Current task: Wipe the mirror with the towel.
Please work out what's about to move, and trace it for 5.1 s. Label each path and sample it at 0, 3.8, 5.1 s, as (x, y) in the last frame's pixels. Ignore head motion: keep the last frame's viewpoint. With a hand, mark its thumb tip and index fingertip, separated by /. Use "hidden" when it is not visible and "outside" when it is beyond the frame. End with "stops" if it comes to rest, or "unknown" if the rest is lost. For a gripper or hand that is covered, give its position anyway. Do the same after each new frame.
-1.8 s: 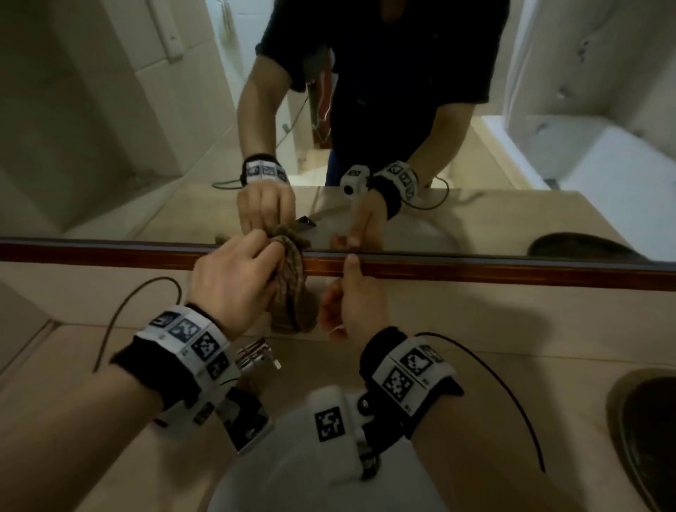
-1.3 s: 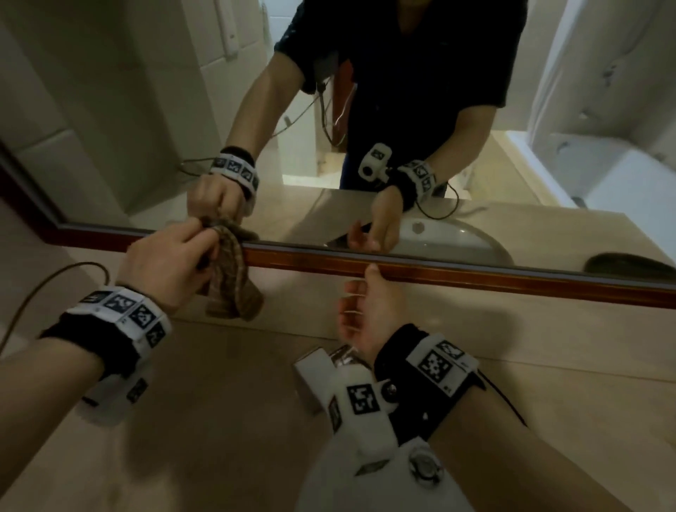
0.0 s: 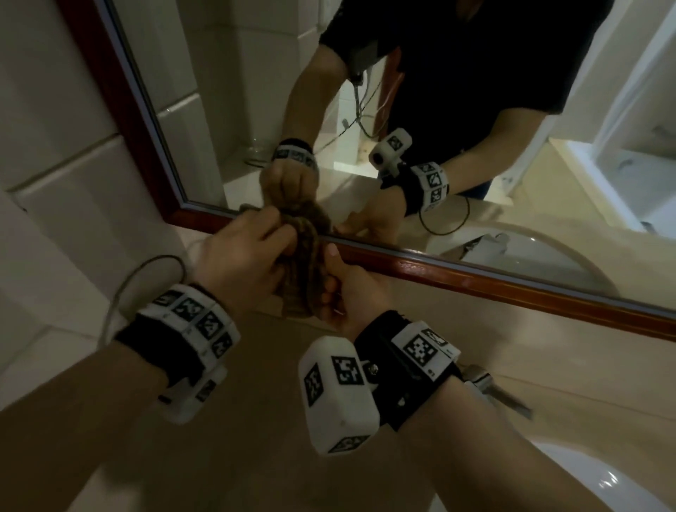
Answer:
brown striped towel: (301, 264) outside hidden
right hand: (324, 249)/(325, 270) outside unknown

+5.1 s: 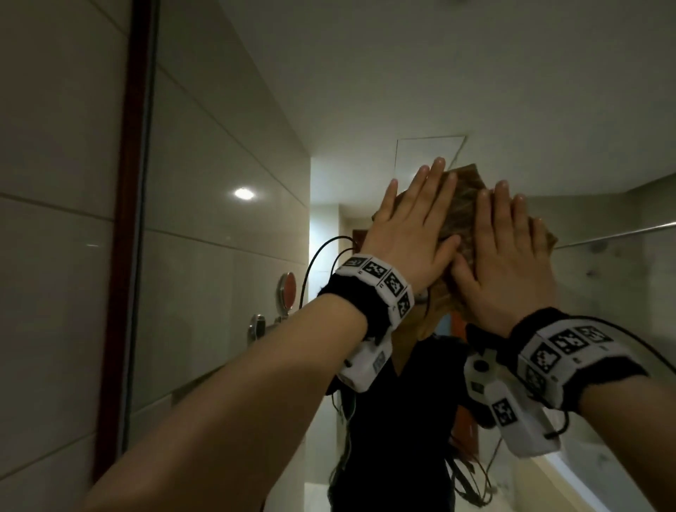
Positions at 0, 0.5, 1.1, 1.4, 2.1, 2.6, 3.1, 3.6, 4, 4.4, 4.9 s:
brown striped towel: (462, 227) (370, 206) (192, 186) (212, 189) (492, 156) (480, 252) (401, 471) outside outside (354, 368) (346, 508)
left hand: (454, 244)/(447, 190) (361, 221)/(357, 167) (191, 190)/(168, 155) (210, 194)/(185, 153) (492, 158)/(477, 105) (477, 263)/(463, 207) (401, 491)/(381, 422) outside outside (358, 393)/(337, 328) outside/(323, 460)
right hand: (456, 250)/(487, 197) (359, 228)/(390, 181) (185, 198)/(200, 157) (208, 202)/(218, 160) (500, 174)/(523, 124) (480, 274)/(506, 222) (397, 503)/(418, 435) outside outside (360, 388)/(369, 326) outside/(361, 464)

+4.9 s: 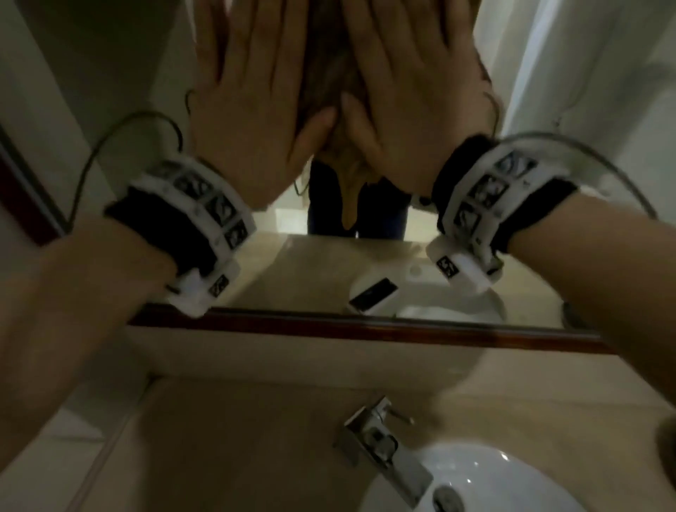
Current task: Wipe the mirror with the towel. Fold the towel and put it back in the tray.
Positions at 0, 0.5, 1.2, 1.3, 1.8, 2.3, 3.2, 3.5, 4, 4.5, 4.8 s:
brown striped towel: (332, 79) (349, 307) (246, 460) (235, 491) outside outside outside outside (161, 489) outside outside
left hand: (334, 103)/(292, 23) (329, 343)/(332, 303) (260, 493)/(204, 414) outside/(187, 442) outside outside outside outside (29, 462)/(59, 450) outside outside
right hand: (346, 80)/(357, 7) (376, 326)/(364, 291) (278, 428)/(280, 446) (258, 452)/(250, 476) outside outside outside outside (267, 457)/(277, 447) outside outside

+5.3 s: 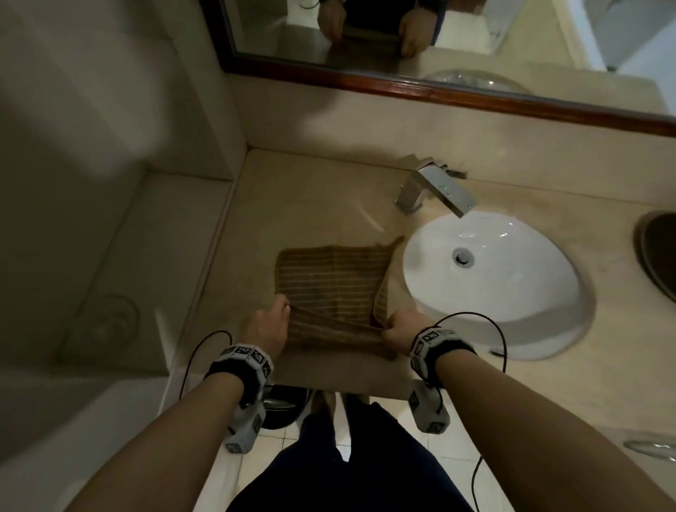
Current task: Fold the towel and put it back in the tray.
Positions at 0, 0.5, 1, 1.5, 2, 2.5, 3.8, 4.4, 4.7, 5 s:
brown striped towel: (332, 296) (338, 289) (341, 291) (344, 279) (344, 277) (336, 280) (327, 274) (318, 269) (328, 270) (309, 276)
left hand: (286, 306)/(283, 311) (287, 276)/(286, 283) (283, 283)/(279, 286) (277, 249)/(276, 256) (294, 260)/(283, 248) (335, 281)/(309, 253) (389, 280)/(396, 274) (375, 266)/(370, 260) (324, 263)/(313, 234) (291, 266)/(286, 231)
right hand: (383, 334)/(390, 331) (384, 304)/(394, 306) (389, 298)/(398, 308) (394, 246)/(402, 250) (383, 245)/(384, 234) (342, 284)/(342, 251) (396, 301)/(401, 296) (368, 310)/(375, 306) (327, 311)/(332, 306) (298, 315)/(299, 308)

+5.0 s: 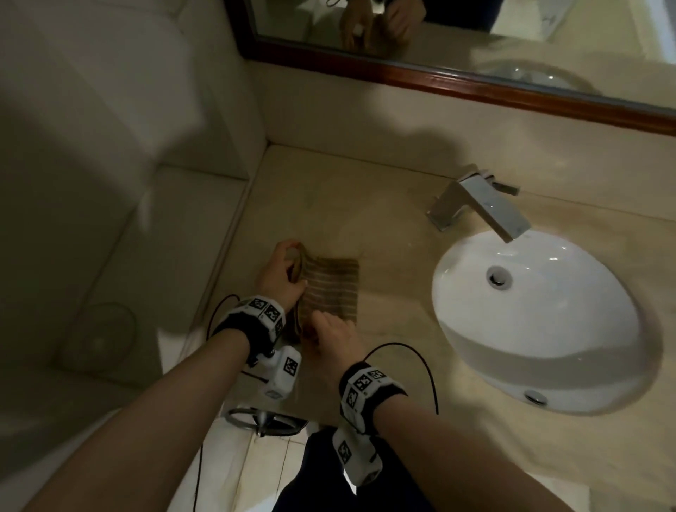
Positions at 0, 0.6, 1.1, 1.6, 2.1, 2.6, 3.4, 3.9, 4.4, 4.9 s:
brown striped towel: (324, 296) (317, 296) (326, 304) (349, 322) (399, 344) (509, 390) outside outside outside outside
left hand: (305, 282)/(302, 243) (297, 273)/(287, 240) (336, 285)/(326, 258) (348, 302)/(331, 292) (384, 292)/(382, 300) (493, 332)/(483, 329) outside outside outside outside
right hand: (308, 341)/(310, 333) (302, 353)/(296, 338) (339, 328)/(352, 330) (377, 319)/(381, 319) (437, 328)/(427, 344) (568, 394)/(563, 397) outside outside outside outside

